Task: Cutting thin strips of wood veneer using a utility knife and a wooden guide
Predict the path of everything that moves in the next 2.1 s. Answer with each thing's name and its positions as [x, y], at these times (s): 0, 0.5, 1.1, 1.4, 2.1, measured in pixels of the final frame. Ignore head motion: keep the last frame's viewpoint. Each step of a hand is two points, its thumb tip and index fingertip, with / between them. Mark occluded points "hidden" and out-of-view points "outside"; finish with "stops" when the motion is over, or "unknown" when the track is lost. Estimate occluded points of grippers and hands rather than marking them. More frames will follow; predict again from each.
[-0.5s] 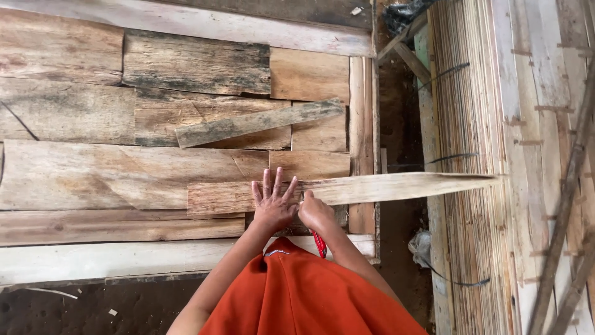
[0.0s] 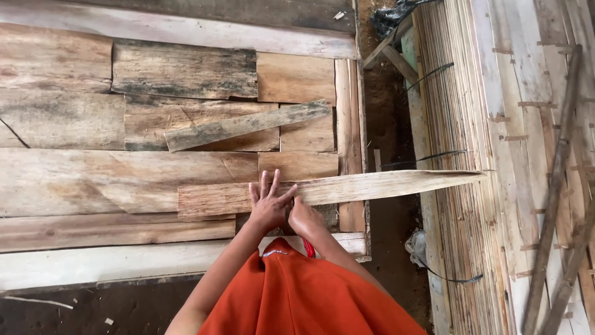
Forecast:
red-handled utility knife: [305, 238] [298, 239] [330, 182] hidden hidden
long pale veneer strip: [333, 190] [333, 188] [334, 191] [364, 185] [348, 182]
left hand: [290, 205]/[296, 187] [290, 204]/[296, 185] [287, 205]/[285, 179] stops
right hand: [297, 208]/[298, 207] [303, 229]/[302, 218] [326, 184]/[331, 178] [326, 179]/[327, 175] [316, 175]/[321, 176]

